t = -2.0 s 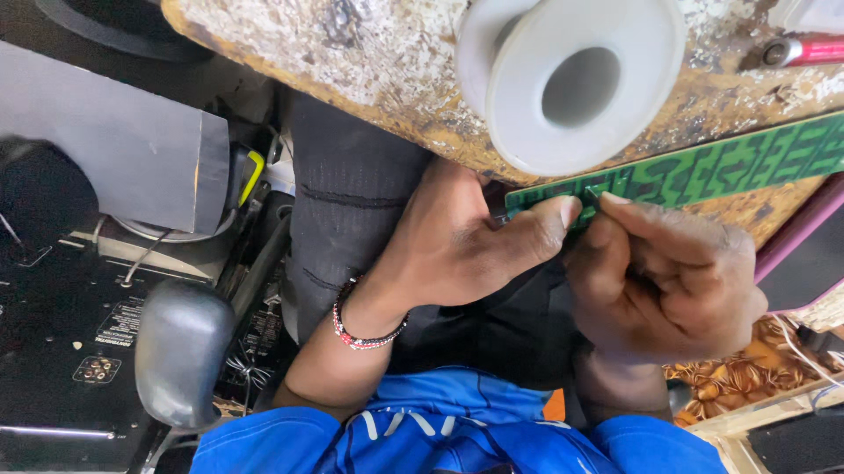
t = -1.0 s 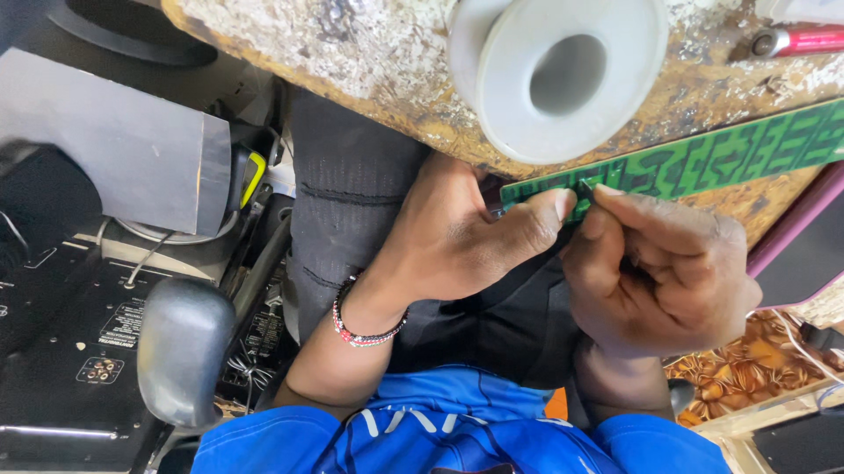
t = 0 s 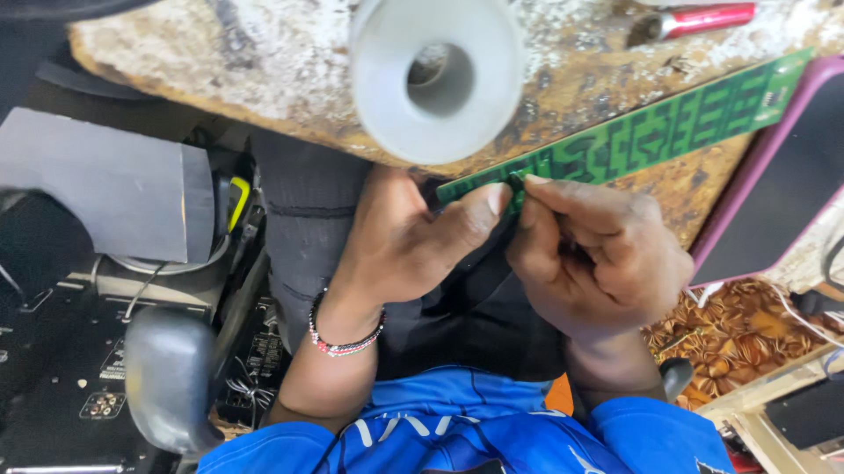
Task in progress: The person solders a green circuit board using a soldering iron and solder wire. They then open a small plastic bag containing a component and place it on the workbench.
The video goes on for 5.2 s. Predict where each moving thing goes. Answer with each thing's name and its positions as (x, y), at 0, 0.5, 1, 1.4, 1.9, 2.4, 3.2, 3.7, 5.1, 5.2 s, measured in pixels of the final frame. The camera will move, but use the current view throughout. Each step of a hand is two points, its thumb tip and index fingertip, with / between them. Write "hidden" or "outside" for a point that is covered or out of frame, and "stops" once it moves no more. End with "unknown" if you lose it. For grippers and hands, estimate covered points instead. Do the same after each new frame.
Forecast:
long green circuit board: (624, 144) (626, 142) (629, 140) (614, 144) (610, 147) stops
small dark razor blade piece: (517, 182) (571, 198) (610, 195) (545, 188) (529, 182) (529, 179) (527, 179) (530, 179) (538, 186) (569, 199)
left hand: (507, 197)/(513, 146) (507, 193)/(500, 127) (510, 194)/(519, 156) (502, 193)/(516, 152) (501, 193)/(519, 156) (498, 192)/(515, 152) (498, 193)/(517, 166) (498, 193)/(514, 178) (501, 193)/(515, 143) (498, 192)/(504, 134)
right hand: (536, 199)/(539, 191) (598, 228)/(585, 199) (621, 225)/(639, 202) (575, 191)/(569, 192) (544, 206)/(548, 189) (544, 203)/(557, 190) (539, 206)/(555, 186) (543, 205)/(558, 185) (551, 209)/(570, 187) (588, 240)/(596, 192)

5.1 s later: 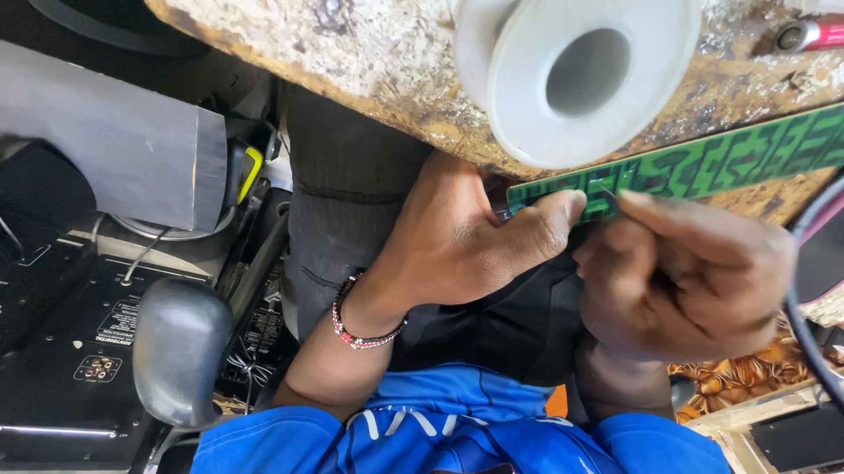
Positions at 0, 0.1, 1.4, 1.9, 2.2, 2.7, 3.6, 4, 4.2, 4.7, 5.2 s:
small dark razor blade piece: (612, 199) (651, 218) (633, 217) (604, 201) stops
left hand: (573, 204)/(591, 149) (574, 203)/(581, 138) (572, 212)/(569, 183) (558, 213)/(537, 227) (563, 214)/(512, 241) (564, 220)/(493, 237) (564, 210)/(570, 198) (570, 218)/(492, 245) (568, 215)/(518, 241) (568, 213)/(515, 236) (563, 212)/(526, 236)
right hand: (629, 227)/(643, 203) (677, 268)/(677, 213) (665, 241)/(663, 221) (640, 228)/(634, 201) (643, 220)/(632, 200) (638, 225)/(632, 200) (644, 221)/(629, 198) (643, 221)/(629, 201) (636, 226)/(630, 198) (638, 222)/(628, 200) (643, 225)/(630, 202)

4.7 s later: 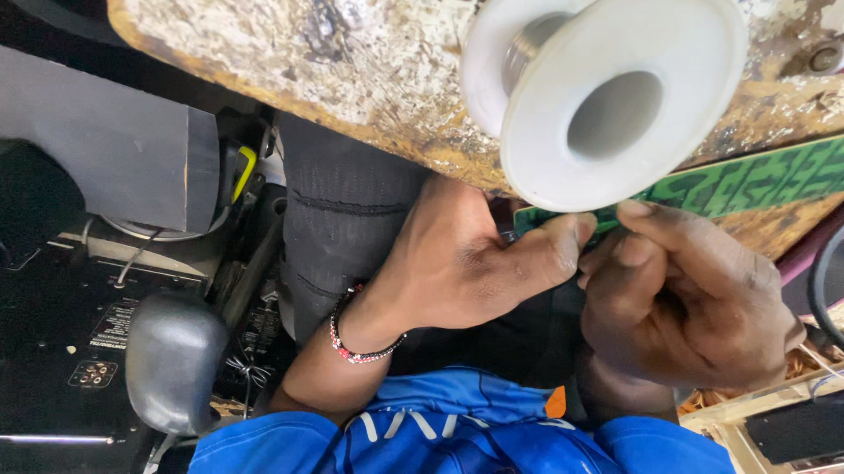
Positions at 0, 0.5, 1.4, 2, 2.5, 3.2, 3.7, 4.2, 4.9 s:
small dark razor blade piece: (612, 213) (614, 215) (614, 213) (609, 214) (611, 212) (609, 212) (659, 235) (702, 261) hidden
left hand: (580, 234)/(523, 256) (574, 233)/(535, 256) (578, 236)/(530, 266) (582, 230)/(591, 202) (576, 231)/(562, 247) (577, 230)/(566, 245) (558, 244)/(558, 261) (552, 255)/(519, 259) (570, 272)/(565, 236)
right hand: (653, 244)/(641, 217) (657, 245)/(642, 218) (650, 249)/(641, 214) (650, 246)/(643, 212) (656, 240)/(641, 214) (654, 242)/(642, 211) (683, 275)/(679, 240) (752, 313)/(744, 270) (656, 275)/(630, 287)

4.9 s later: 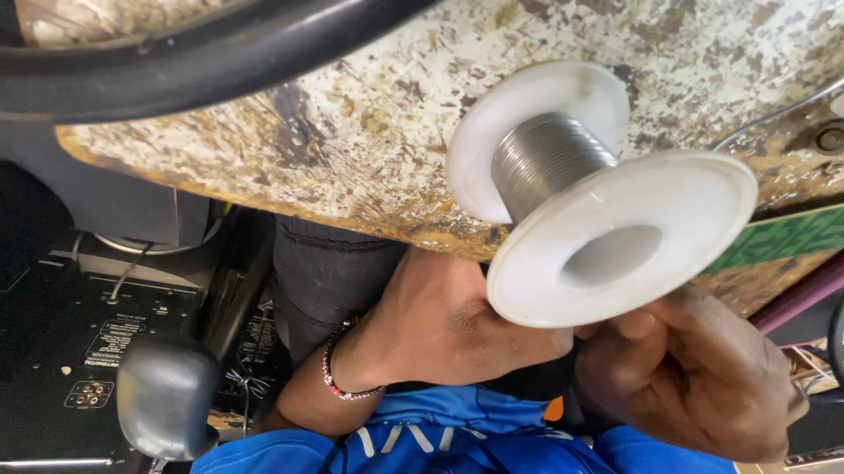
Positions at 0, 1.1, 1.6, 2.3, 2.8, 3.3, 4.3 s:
long green circuit board: (752, 245) (761, 242) (752, 244) (720, 257) (764, 313) (717, 289) (740, 281)
left hand: (572, 317)/(566, 279) (568, 318)/(536, 309) (568, 315)/(547, 298) (562, 314)/(537, 309) (565, 282)/(564, 295) (521, 288)/(553, 267) (499, 159)/(503, 119)
right hand: (659, 310)/(632, 318) (645, 313)/(631, 296) (654, 307)/(633, 304) (683, 346)/(627, 329) (788, 396)/(822, 396) outside outside

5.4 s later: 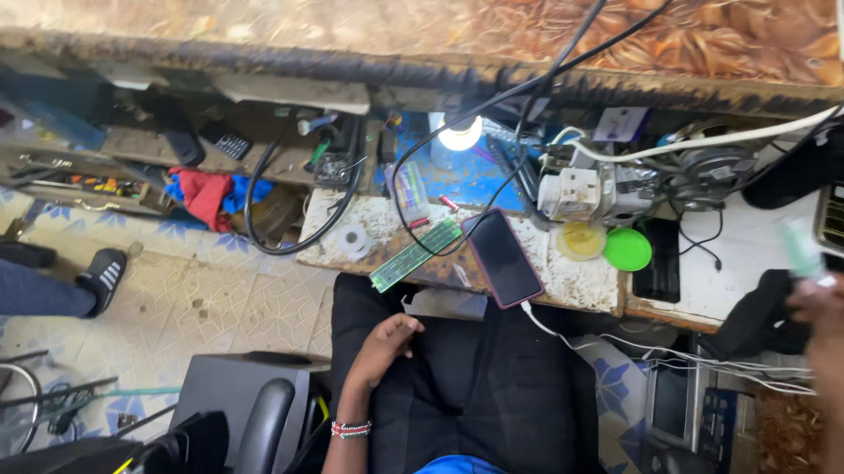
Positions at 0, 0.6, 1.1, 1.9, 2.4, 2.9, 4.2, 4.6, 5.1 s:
small green and white packet: (802, 253) (466, 377) (440, 403) (456, 413) (457, 412) (456, 409) (460, 419) stops
left hand: (415, 332)/(423, 339) (434, 417)/(451, 393) (444, 407)/(452, 415) (439, 404)/(458, 417) (438, 405)/(461, 419) (440, 413)/(455, 419) (454, 434)/(455, 416) (453, 437)/(456, 418) (452, 443)/(456, 425)
right hand: (780, 321)/(784, 302) (478, 415)/(476, 407) (463, 430)/(475, 432) (468, 433)/(470, 410) (481, 427)/(480, 413) (475, 422)/(489, 417) (468, 435)/(468, 435) (513, 427)/(487, 429) (482, 431)/(489, 427)

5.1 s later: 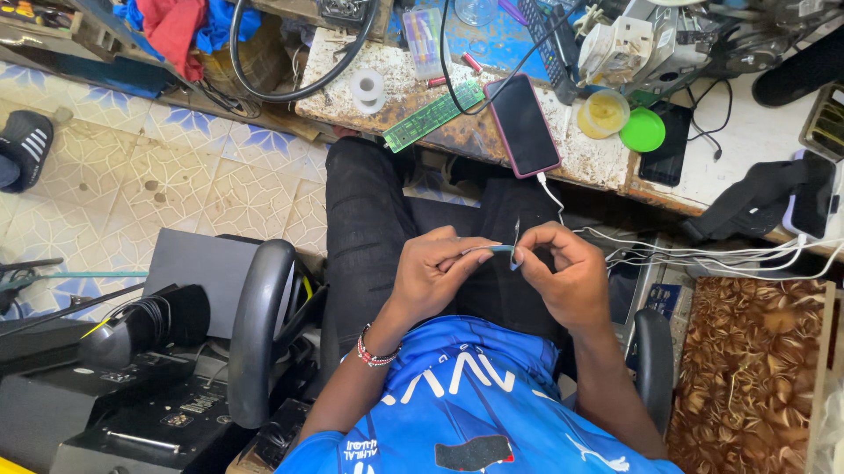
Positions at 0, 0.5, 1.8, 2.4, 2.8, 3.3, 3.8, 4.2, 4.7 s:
small green and white packet: (500, 248) (494, 242) (489, 239) (486, 253) (484, 257) (474, 248) (479, 251) (476, 244) (461, 224)
left hand: (488, 264)/(495, 246) (485, 258)/(492, 242) (487, 254)/(489, 260) (489, 257)/(491, 244) (478, 252)/(491, 278) (465, 249)/(471, 262) (467, 252)/(474, 262) (464, 250)/(472, 254) (445, 221)/(455, 231)
right hand: (514, 258)/(519, 257) (508, 252)/(513, 241) (502, 259)/(497, 262) (504, 267)/(500, 276) (505, 271)/(500, 279) (506, 262)/(520, 259) (498, 267)/(506, 265) (493, 261)/(495, 264) (478, 241)/(478, 247)

